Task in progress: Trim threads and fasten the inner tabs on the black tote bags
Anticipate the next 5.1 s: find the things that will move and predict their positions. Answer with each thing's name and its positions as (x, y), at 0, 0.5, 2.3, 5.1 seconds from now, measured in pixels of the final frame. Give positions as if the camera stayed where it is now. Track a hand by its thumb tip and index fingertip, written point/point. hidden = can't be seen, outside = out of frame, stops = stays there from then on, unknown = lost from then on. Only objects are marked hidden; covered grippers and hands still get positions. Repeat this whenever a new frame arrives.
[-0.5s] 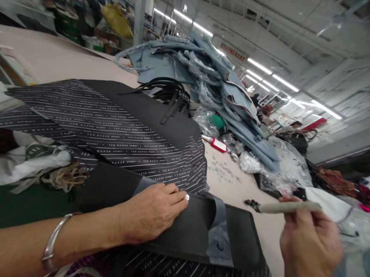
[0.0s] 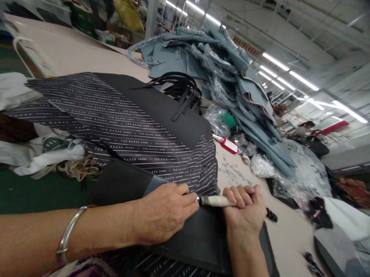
black tote panel with striped lining: hidden (189, 241) hidden outside
tool with white wrapped handle: (227, 201) (221, 199) (195, 180) outside
right hand: (256, 181)/(252, 194) (248, 182)/(247, 194) (192, 156)/(193, 179) (280, 232)/(274, 226)

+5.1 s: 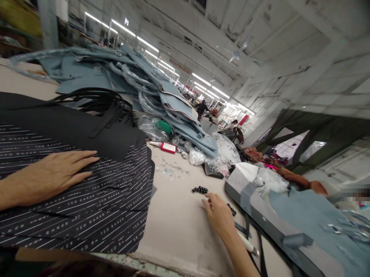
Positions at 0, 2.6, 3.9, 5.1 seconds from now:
black tote panel with striped lining: (69, 169) (116, 228) (99, 238) (64, 216)
left hand: (90, 171)/(97, 160) (153, 182)/(150, 174) (111, 197)/(118, 197) (116, 199)/(121, 196)
right hand: (205, 200)/(203, 198) (133, 226)/(134, 225) (110, 225)/(110, 228) unknown

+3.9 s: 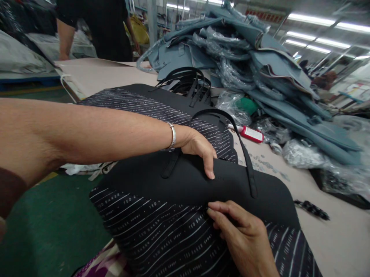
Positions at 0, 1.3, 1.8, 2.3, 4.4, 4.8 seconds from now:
black tote panel with striped lining: (194, 208) (169, 175) (197, 185) (235, 199) (196, 192) (196, 198)
left hand: (212, 183)/(214, 182) (205, 179)/(208, 177) unknown

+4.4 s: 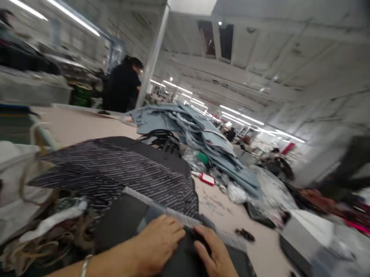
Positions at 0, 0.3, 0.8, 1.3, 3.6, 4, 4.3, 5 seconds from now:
black tote panel with striped lining: (171, 242) (172, 246) (173, 243) (169, 254) (178, 251) stops
tool with white wrapped handle: hidden hidden hidden hidden (269, 250) (212, 232) (211, 231) (207, 225)
small metal washer: hidden hidden hidden (204, 222) (185, 230) stops
left hand: (181, 249)/(188, 242) (180, 245)/(190, 240) (179, 240)/(190, 236) (182, 247)/(188, 240) stops

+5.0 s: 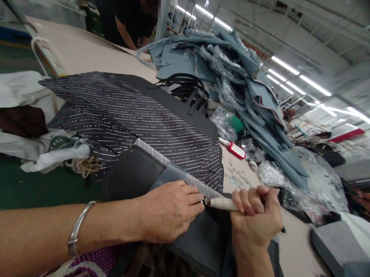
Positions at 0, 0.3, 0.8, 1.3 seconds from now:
tool with white wrapped handle: (232, 204) (225, 201) (210, 182) (214, 187)
left hand: (197, 221)/(204, 212) (196, 222)/(203, 213) (194, 223)/(194, 215) (194, 221)/(192, 215)
right hand: (275, 186)/(262, 193) (266, 186)/(248, 192) (207, 151)/(199, 166) (221, 158)/(212, 172)

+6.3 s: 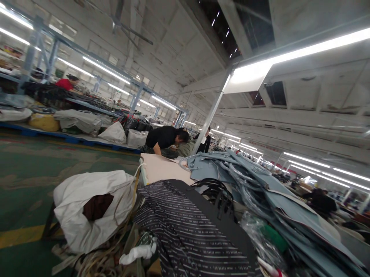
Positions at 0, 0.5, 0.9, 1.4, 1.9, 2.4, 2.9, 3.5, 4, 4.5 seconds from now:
black tote panel with striped lining: (197, 223) (197, 223) (197, 223) (197, 223) (197, 223) (194, 229) outside outside outside outside

